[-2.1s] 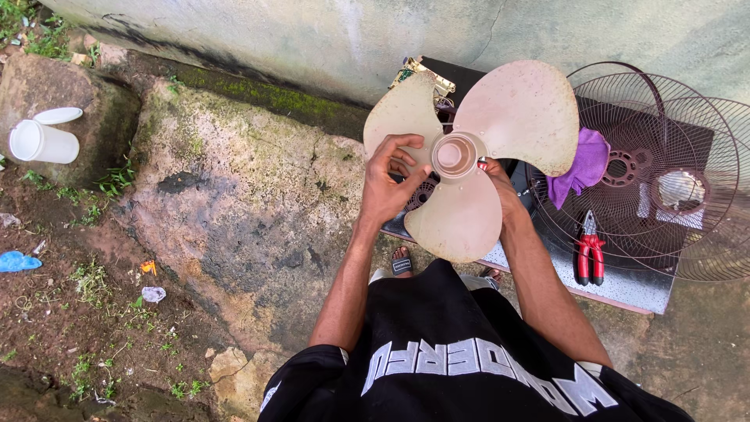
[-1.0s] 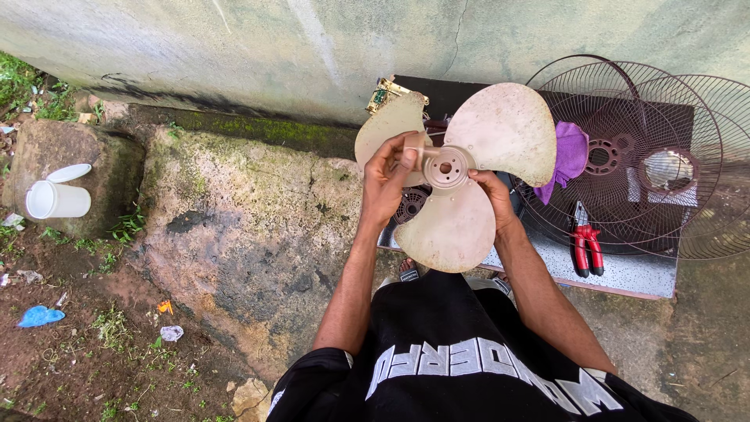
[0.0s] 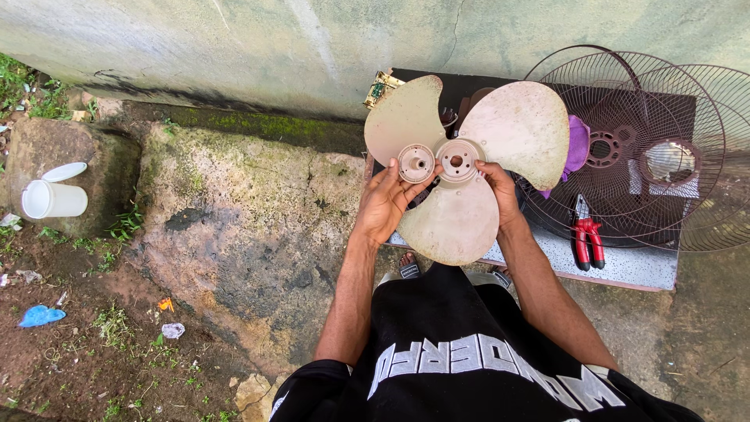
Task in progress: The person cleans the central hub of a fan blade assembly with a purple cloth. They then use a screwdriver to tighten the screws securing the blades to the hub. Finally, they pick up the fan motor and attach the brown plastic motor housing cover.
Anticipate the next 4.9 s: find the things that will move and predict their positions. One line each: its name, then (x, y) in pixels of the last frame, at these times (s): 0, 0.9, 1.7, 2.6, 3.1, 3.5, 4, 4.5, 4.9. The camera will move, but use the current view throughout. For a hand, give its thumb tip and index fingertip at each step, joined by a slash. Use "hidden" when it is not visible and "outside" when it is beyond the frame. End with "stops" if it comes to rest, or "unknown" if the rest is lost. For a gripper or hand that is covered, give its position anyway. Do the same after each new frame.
beige three-blade fan propeller: (457, 161) (454, 165) (442, 153) (435, 155) (434, 156) (430, 157) (444, 150) (436, 138) (435, 134)
round beige hub cap: (415, 163) (421, 168) (408, 156) (406, 158) (406, 158) (403, 158) (409, 155) (405, 154) (402, 145)
purple cloth: (575, 147) (575, 147) (570, 138) (626, 109) (614, 128) (613, 125) (599, 91) (442, 124) (433, 125)
red and white screwdriver: hidden hidden (566, 146) (626, 119) (572, 133) (556, 161) stops
left hand: (392, 160)/(421, 157) (398, 157)/(420, 152) (385, 152)/(399, 137) (383, 155)/(396, 140) (384, 157)/(393, 141) (381, 157)/(391, 142) (386, 153)/(402, 137) (377, 150)/(399, 129) (373, 147)/(398, 127)
right hand: (481, 163)/(462, 164) (476, 167)/(458, 167) (537, 156)/(541, 143) (597, 129)/(626, 109) (553, 156)/(584, 128) (572, 144)/(593, 120) (615, 92)/(623, 91) (439, 169)/(427, 139) (437, 170)/(424, 140)

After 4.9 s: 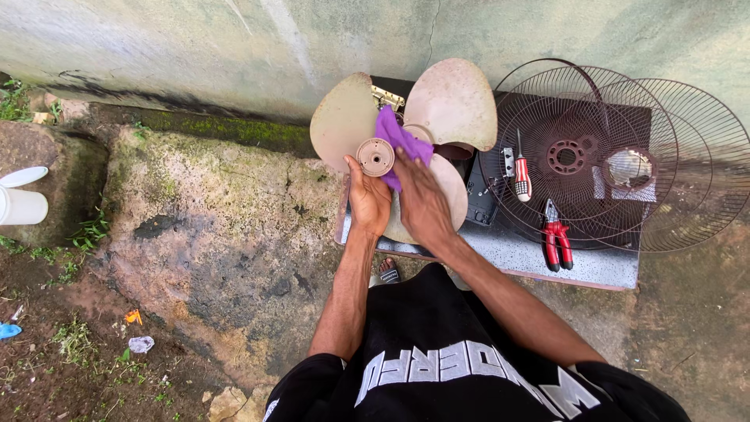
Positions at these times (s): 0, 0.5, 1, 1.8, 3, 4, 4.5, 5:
beige three-blade fan propeller: (408, 148) (402, 150) (403, 155) (409, 165) (414, 163) (408, 154) (411, 152) (414, 149)
round beige hub cap: (375, 157) (373, 164) (374, 169) (390, 174) (399, 165) hidden hidden (403, 161)
purple cloth: (403, 141) (404, 144) (407, 149) (404, 155) (421, 158) (395, 154) (409, 156) (425, 184)
left hand: (346, 159)/(372, 140) (341, 164)/(370, 142) (342, 169)/(372, 148) (380, 165)/(394, 162) (400, 167)/(407, 156) (381, 157)/(395, 150) (385, 153)/(397, 143) (393, 161)/(407, 150)
right hand: (409, 183)/(396, 154) (409, 186)/(397, 155) (409, 190)/(399, 159) (403, 166)/(401, 153) (416, 160)/(421, 150) (407, 165)/(402, 148) (419, 165)/(421, 147) (427, 174)/(422, 173)

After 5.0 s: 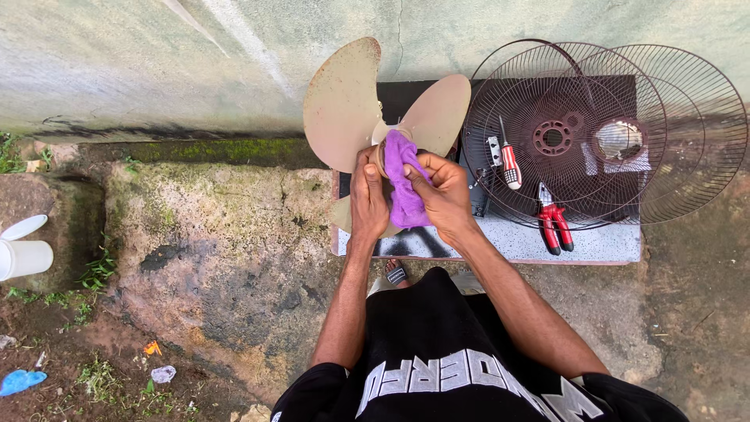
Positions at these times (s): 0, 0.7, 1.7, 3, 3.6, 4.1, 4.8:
beige three-blade fan propeller: (389, 145) (423, 154) (427, 150) (401, 147) (383, 140) (369, 152) (377, 149)
round beige hub cap: (380, 159) hidden hidden (385, 159) (370, 154) (366, 159) (362, 166)
purple cloth: (405, 179) (422, 165) (434, 155) (434, 168) (377, 192) (362, 159) (380, 174)
left hand: (369, 162)/(384, 147) (408, 179)/(399, 158) (399, 157)/(408, 145) (363, 155)/(383, 149) (346, 159)/(373, 147) (360, 166)/(367, 151) (347, 166)/(373, 153)
right hand: (407, 169)/(402, 169) (434, 165)/(436, 146) (446, 170)/(437, 163) (441, 148)/(439, 141) (369, 193)/(373, 176) (381, 180)/(364, 160) (378, 178)/(380, 155)

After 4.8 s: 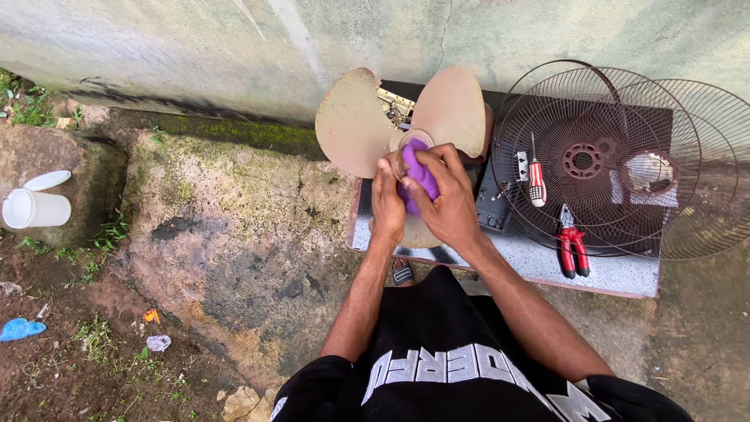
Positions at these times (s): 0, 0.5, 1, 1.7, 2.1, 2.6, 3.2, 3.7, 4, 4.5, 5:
beige three-blade fan propeller: (412, 150) (432, 151) (433, 151) (406, 146) (402, 148) (393, 150) (394, 151) (399, 164) (418, 160) (424, 159) (402, 153)
round beige hub cap: (395, 165) (425, 163) (417, 161) (401, 157) (399, 163) (391, 158) (392, 156) (387, 172) (412, 164) (444, 151) (471, 140)
purple cloth: (417, 173) (436, 189) (449, 173) (419, 158) (417, 156) (411, 180) (421, 191) (555, 169) (576, 191) stops
left hand: (382, 163)/(407, 154) (399, 168)/(420, 158) (398, 163)/(419, 151) (390, 163)/(408, 151) (394, 163)/(407, 154) (373, 163)/(396, 157) (370, 164)/(388, 155) (367, 171)/(375, 162) (391, 162)/(406, 159) (408, 166)/(407, 143) (376, 164)/(368, 138)
right hand: (415, 177)/(420, 156) (434, 156)/(425, 150) (452, 149)/(448, 147) (418, 145)/(417, 133) (412, 149)/(410, 142) (402, 168)/(414, 162) (403, 173)/(415, 171) (551, 164)/(560, 152) (524, 167)/(539, 149) (444, 167)/(451, 134) (493, 146)/(462, 134)

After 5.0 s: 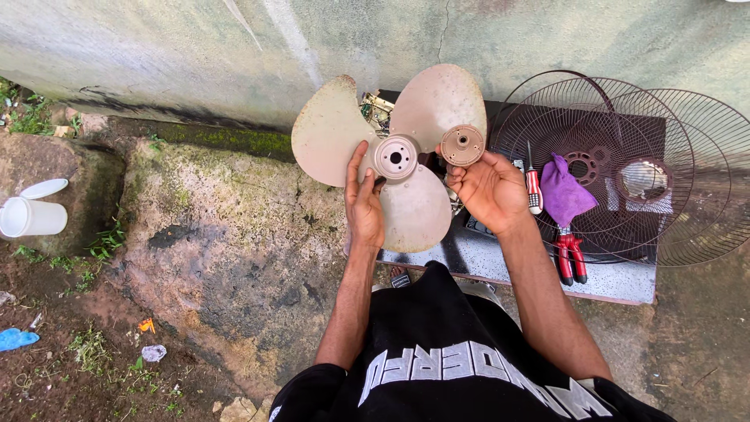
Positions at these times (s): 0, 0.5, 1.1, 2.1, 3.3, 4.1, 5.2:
beige three-blade fan propeller: (396, 158) (397, 158) (399, 159) (386, 157) (424, 149) (445, 130) (451, 150)
round beige hub cap: (463, 145) (429, 158) (413, 163) (378, 161) (398, 156) (367, 153) (419, 160)
left hand: (371, 169)/(363, 143) (362, 172)/(364, 141) (380, 185)/(380, 146) (369, 172)/(350, 150) (408, 171)/(392, 149) (341, 161)/(372, 150) (433, 177)/(415, 144)
right hand: (485, 150)/(455, 139) (428, 173)/(436, 143) (411, 179)/(420, 149) (440, 167)/(435, 161) (438, 157)/(431, 161) (482, 131)/(461, 137) (481, 156)/(463, 154)

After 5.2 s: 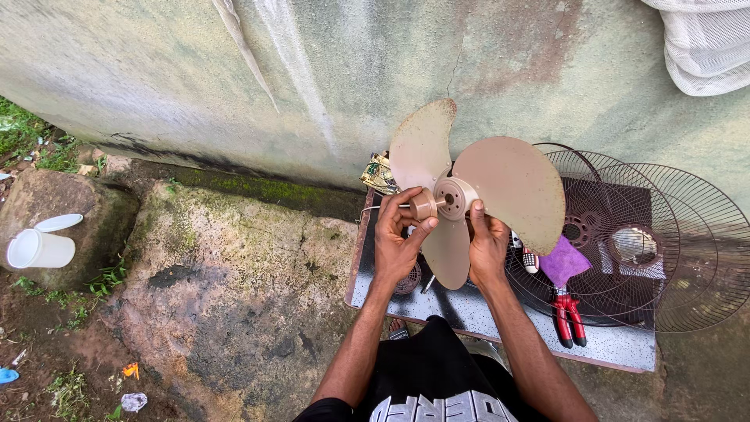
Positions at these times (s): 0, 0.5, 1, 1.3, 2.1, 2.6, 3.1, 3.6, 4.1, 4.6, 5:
beige three-blade fan propeller: (452, 198) (440, 204) (422, 203) (417, 206) (420, 217) (386, 217) (300, 228) (317, 229) (334, 231) (358, 225) (381, 212)
left hand: (435, 221)/(420, 191) (441, 221)/(425, 190) (406, 223)/(410, 209) (376, 218)/(407, 208) (409, 247)/(405, 238) (384, 229)/(394, 226) (309, 239)/(310, 235) (311, 241)/(319, 241) (326, 245)/(333, 243) (352, 237)/(363, 234) (377, 227)/(385, 226)
right hand: (480, 205)/(463, 203) (459, 210)/(447, 212) (425, 235)/(427, 210) (438, 238)/(413, 225) (420, 226)/(419, 208) (395, 222)/(394, 206) (410, 237)/(411, 229) (399, 253)/(400, 247) (404, 255)/(412, 256) (434, 209)/(437, 206) (414, 212)/(405, 209)

